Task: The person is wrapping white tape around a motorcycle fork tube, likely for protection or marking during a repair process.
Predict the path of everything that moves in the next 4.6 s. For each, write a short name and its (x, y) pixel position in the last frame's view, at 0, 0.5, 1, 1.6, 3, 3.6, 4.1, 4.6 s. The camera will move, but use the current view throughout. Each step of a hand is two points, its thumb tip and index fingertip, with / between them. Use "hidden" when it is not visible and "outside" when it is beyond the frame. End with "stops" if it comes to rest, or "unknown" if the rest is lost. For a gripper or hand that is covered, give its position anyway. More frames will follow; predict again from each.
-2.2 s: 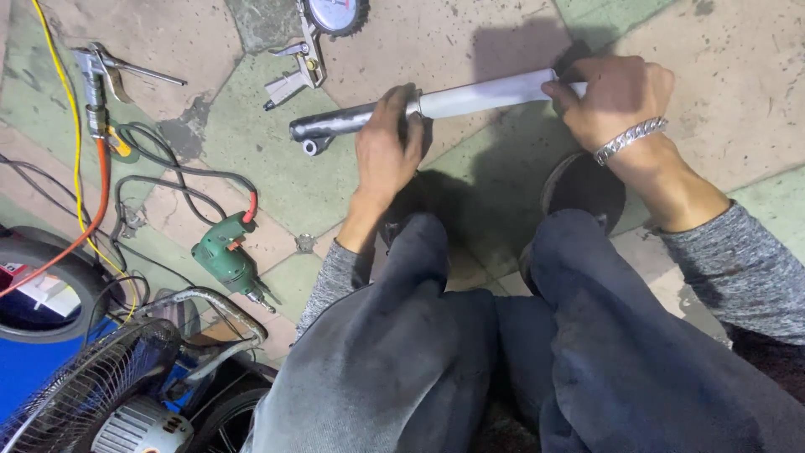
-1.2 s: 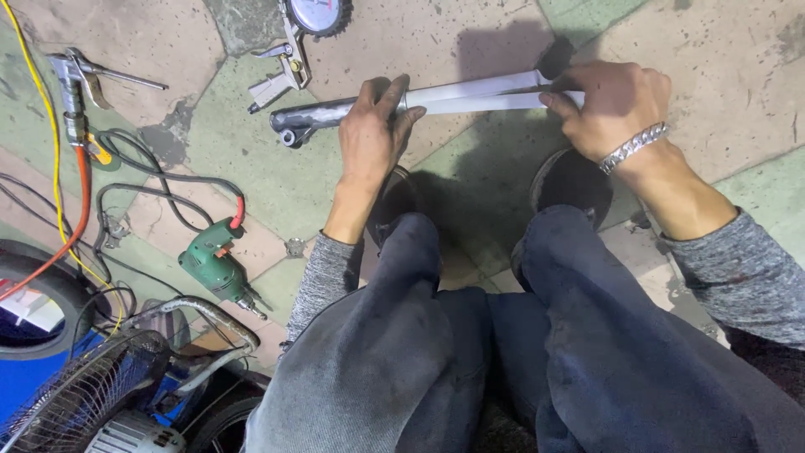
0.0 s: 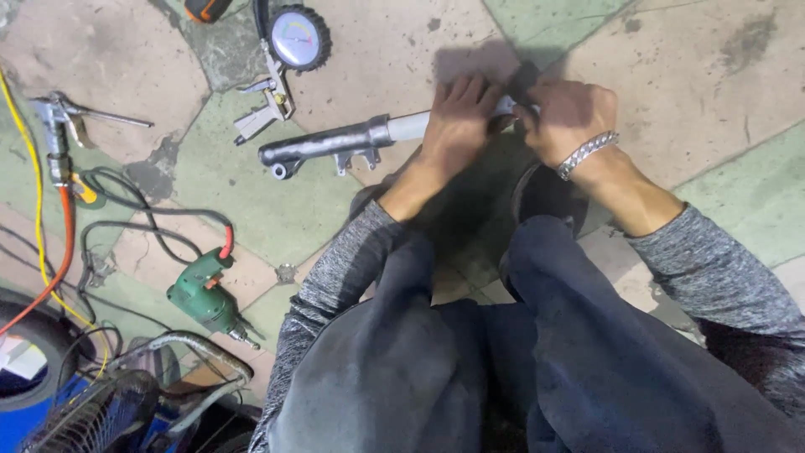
motorcycle fork tube: (390, 131) (391, 130) (388, 129) (361, 130) (372, 133) (367, 142) (361, 140) (363, 126)
roll of white tape: (538, 111) (555, 124) (579, 69) (615, 70) (542, 95) (495, 66) (489, 70) (508, 61)
left hand: (510, 115)/(499, 84) (521, 111)/(506, 92) (526, 102)/(515, 81) (485, 99)/(479, 86) (435, 89)/(434, 71) (419, 142)/(437, 102) (375, 146)/(391, 123) (392, 127)/(394, 116)
right hand: (525, 107)/(535, 101) (523, 113)/(539, 109) (530, 134)/(528, 93) (613, 62)/(616, 54) (538, 98)/(535, 84) (471, 112)/(465, 65) (468, 105)/(471, 60) (500, 80)/(489, 43)

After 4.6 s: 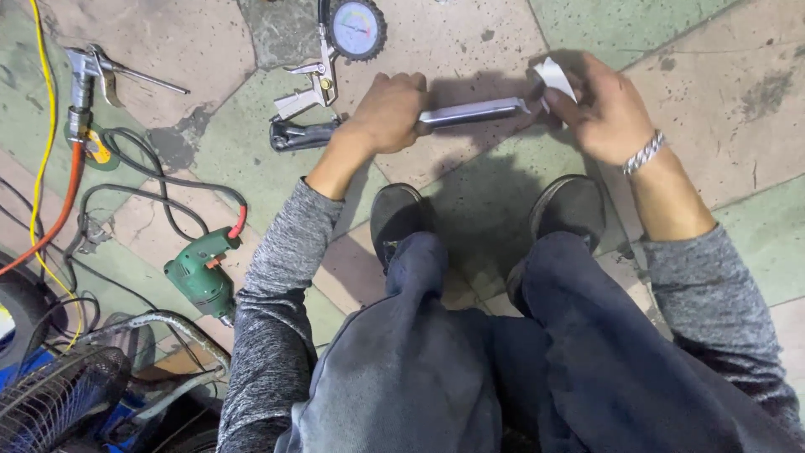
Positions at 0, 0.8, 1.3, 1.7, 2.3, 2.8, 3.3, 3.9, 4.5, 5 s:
roll of white tape: (558, 83) (486, 166) (563, 106) (573, 96) (564, 107) (569, 98) (567, 98) (567, 102) (567, 99) (579, 82)
left hand: (425, 128)/(428, 118) (456, 167)/(451, 157) (422, 113)/(421, 109) (408, 112)/(401, 111) (409, 123)/(403, 116) (408, 118)/(403, 112) (406, 116)/(403, 109) (407, 120)/(405, 113) (408, 120)/(404, 114) (411, 111)/(403, 89)
right hand: (547, 99)/(543, 63) (483, 190)/(485, 140) (530, 100)/(539, 94) (531, 102)/(535, 86) (523, 106)/(533, 95) (525, 95)/(536, 84) (524, 95)/(536, 86) (525, 101)/(535, 90) (522, 96)/(536, 85) (533, 85)/(552, 74)

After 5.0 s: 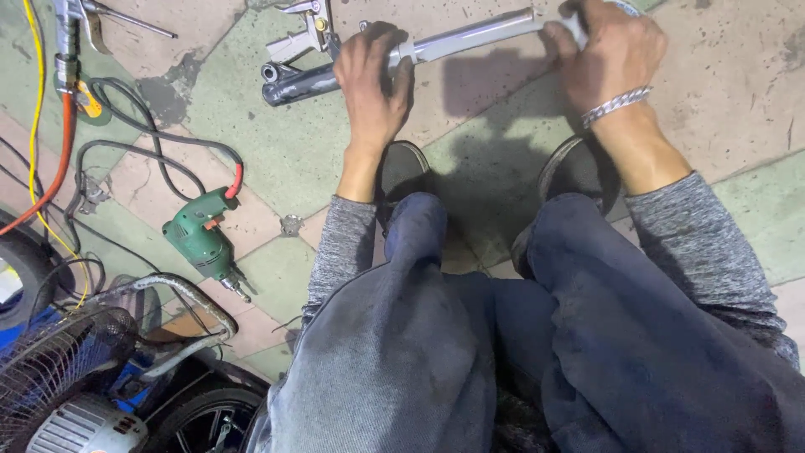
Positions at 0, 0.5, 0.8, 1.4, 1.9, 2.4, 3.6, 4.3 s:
motorcycle fork tube: (398, 58) (394, 59) (360, 84) stops
roll of white tape: (601, 23) (594, 38) (595, 47) (593, 60) (593, 25) (557, 33) hidden (597, 103)
left hand: (412, 62)/(402, 36) (439, 65)/(425, 49) (418, 63)/(411, 65) (430, 81)/(422, 78) (414, 73)/(404, 61) (409, 67)/(402, 54) (399, 48)/(393, 21) (395, 53)/(390, 11)
right hand: (548, 29)/(571, 14) (564, 28)/(566, 21) (565, 32)/(566, 26) (564, 49)/(570, 44) (534, 40)/(553, 32) (530, 33)/(543, 17) (552, 15)/(562, 5) (554, 37)/(559, 37)

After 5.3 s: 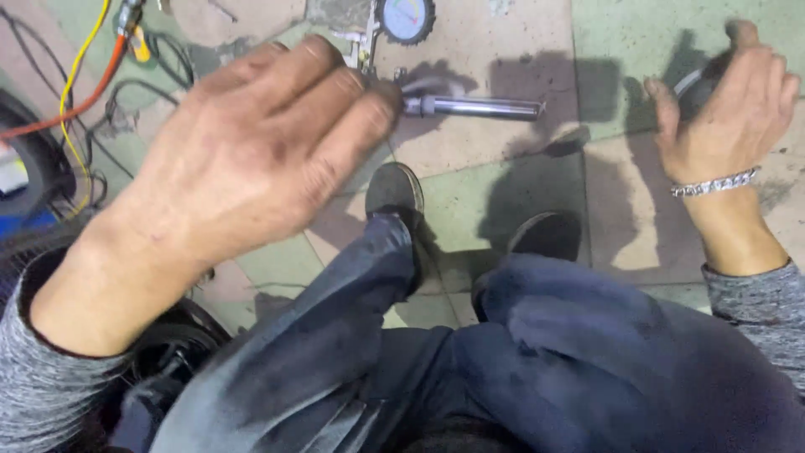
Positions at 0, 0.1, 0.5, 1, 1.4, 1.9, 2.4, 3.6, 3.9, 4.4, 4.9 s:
strip of white tape: (440, 81) (431, 117) (396, 250) (441, 111) (481, 80) (478, 68) (477, 66) (470, 62) (471, 74) (473, 81) (477, 84)
left hand: (369, 88)/(370, 88) (347, 135)/(354, 121) (307, 202)/(314, 188) (377, 110)/(371, 80) (431, 92)/(432, 80) (433, 103)/(436, 76) (433, 101)/(434, 81) (420, 87)/(411, 62) (424, 153)/(429, 108) (432, 163)/(424, 109) (427, 166)/(424, 111)
right hand: (647, 79)/(734, 14) (623, 70)/(669, 14) (436, 198)/(402, 109) (519, 110)/(514, 115) (536, 95)/(544, 85) (533, 109)/(550, 96) (529, 108)/(555, 100) (531, 117)/(556, 100) stops

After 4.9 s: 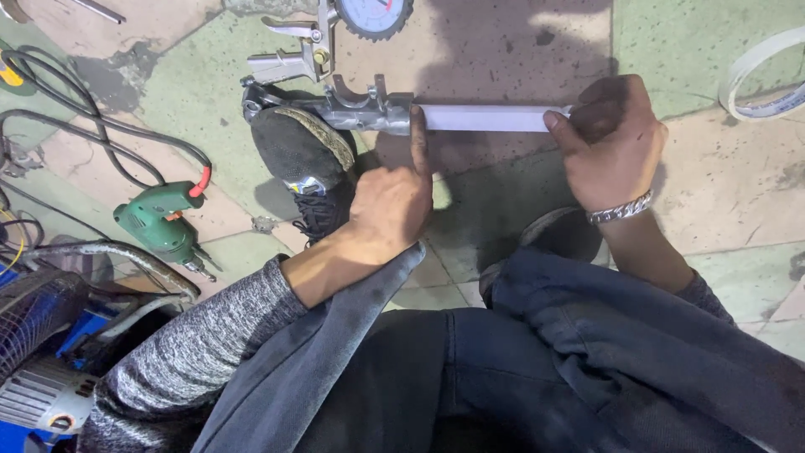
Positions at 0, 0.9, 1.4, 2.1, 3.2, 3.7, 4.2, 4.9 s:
motorcycle fork tube: (405, 116) (405, 116) (405, 116) (405, 116) (392, 115) (389, 100) (389, 108) (390, 106)
orange and black screwdriver: hidden hidden hidden hidden outside (374, 1) (521, 90) (507, 90)
strip of white tape: (488, 121) (478, 153) (478, 153) (478, 153) hidden hidden hidden hidden
left hand: (420, 183)/(407, 113) (481, 174)/(495, 141) (411, 156)/(445, 122) (398, 128)/(391, 88) (372, 128)/(361, 118) (365, 119)/(355, 98) stops
right hand: (552, 117)/(590, 99) (577, 177)/(590, 120) (510, 178)/(498, 118) (504, 172)/(525, 108) unknown

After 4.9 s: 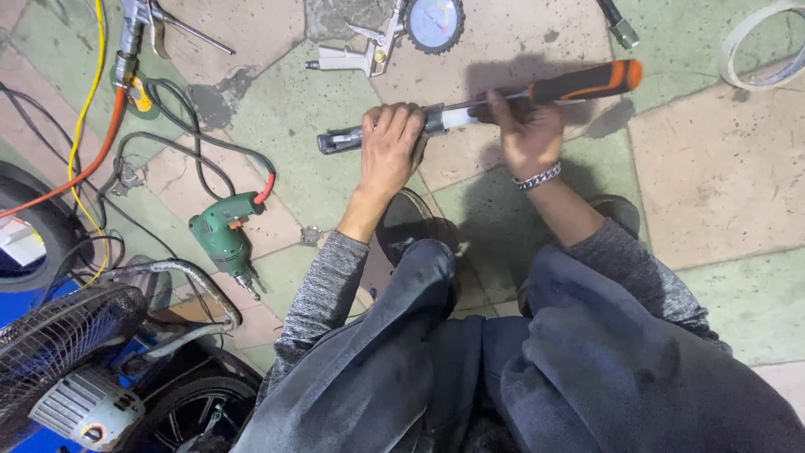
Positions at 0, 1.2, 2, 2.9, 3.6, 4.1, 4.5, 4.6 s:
motorcycle fork tube: (447, 120) (448, 106) (441, 100) stops
roll of white tape: (765, 47) (765, 47) (765, 47) (573, 192) (593, 159) (670, 105) (748, 104) (748, 104)
orange and black screwdriver: (541, 92) (616, 95) (603, 124) stops
strip of white tape: hidden hidden hidden hidden (502, 156) (411, 149) (481, 203) (481, 157)
left hand: (425, 130)/(423, 110) (429, 121)/(428, 86) (453, 114)/(451, 87) (549, 202)/(564, 139) (441, 140)/(436, 135) (386, 157)/(380, 153) (456, 201)/(459, 184) (437, 162)/(423, 149)
right hand: (493, 95)/(494, 110) (604, 133)/(610, 128) (665, 98)/(719, 44) (564, 234)/(570, 220) (567, 165)/(580, 172) (667, 122)/(664, 115) (500, 231)/(534, 129) (516, 193)/(533, 153)

